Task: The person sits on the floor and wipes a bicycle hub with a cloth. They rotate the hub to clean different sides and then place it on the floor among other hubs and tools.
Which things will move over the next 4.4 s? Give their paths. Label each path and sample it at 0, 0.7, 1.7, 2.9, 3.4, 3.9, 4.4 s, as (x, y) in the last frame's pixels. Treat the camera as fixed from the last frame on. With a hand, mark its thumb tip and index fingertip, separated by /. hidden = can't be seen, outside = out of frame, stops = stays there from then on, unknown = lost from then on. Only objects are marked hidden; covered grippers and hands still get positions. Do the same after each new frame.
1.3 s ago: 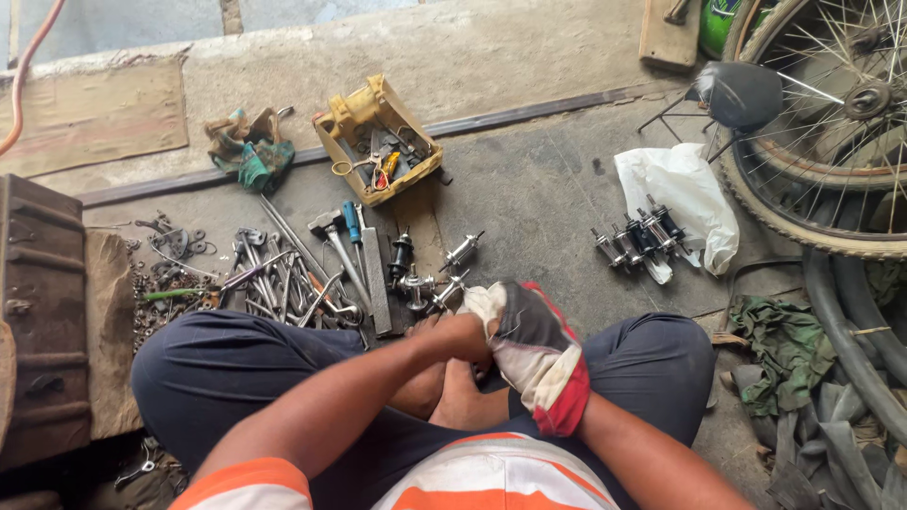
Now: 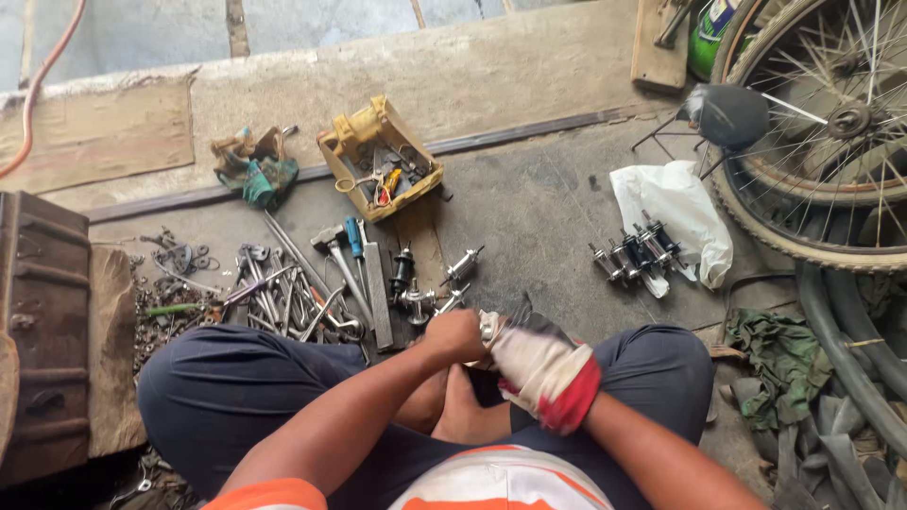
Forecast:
red, white and grey cloth: (544, 368) (543, 368) (541, 353) (530, 365) (518, 345) (530, 359) (520, 355)
metal bicycle hub: (489, 330) (489, 337) hidden (488, 329) (485, 336) (482, 343) (480, 350)
left hand: (480, 347)/(471, 337) (492, 362)/(479, 345) (485, 336)/(485, 325) (476, 344)/(472, 335) (474, 350)/(461, 345) (482, 344)/(484, 327) (471, 345)/(469, 337)
right hand: (494, 377)/(493, 352) (495, 370)/(493, 346) (490, 356)/(488, 334) (491, 364)/(478, 354) (477, 363)/(473, 344) (490, 366)/(482, 350) (492, 374)/(485, 352)

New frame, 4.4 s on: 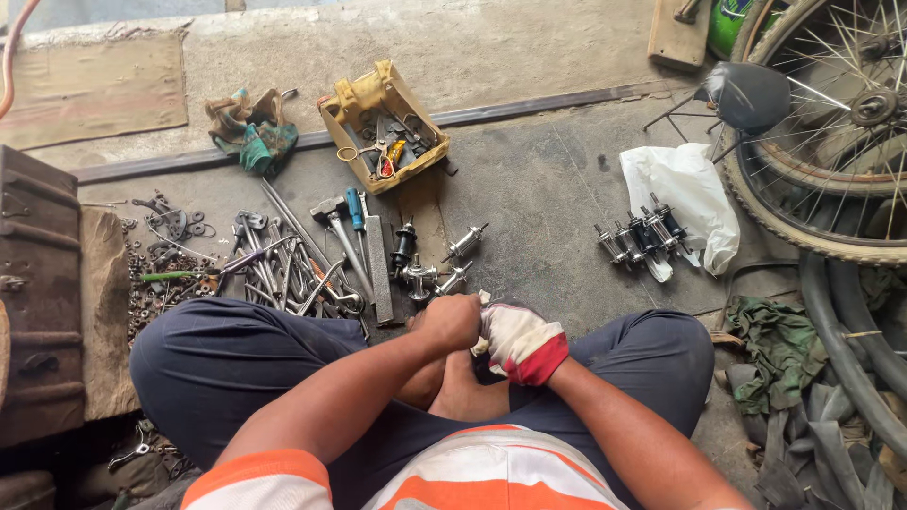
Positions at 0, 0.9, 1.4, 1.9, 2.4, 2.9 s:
red, white and grey cloth: (522, 341) (535, 340) (537, 341) (550, 340) (551, 350) (536, 356)
metal bicycle hub: (480, 334) (487, 298) (479, 309) (492, 307) (504, 318) (487, 330)
left hand: (472, 329)/(469, 322) (474, 310)/(485, 289) (477, 329)/(482, 302) (489, 331)/(494, 305) (492, 321)/(506, 292) (478, 343)/(492, 316)
right hand: (492, 360)/(486, 337) (493, 345)/(481, 329) (486, 376)/(480, 349) (503, 344)/(493, 335) (506, 361)/(501, 338) (490, 369)/(487, 362)

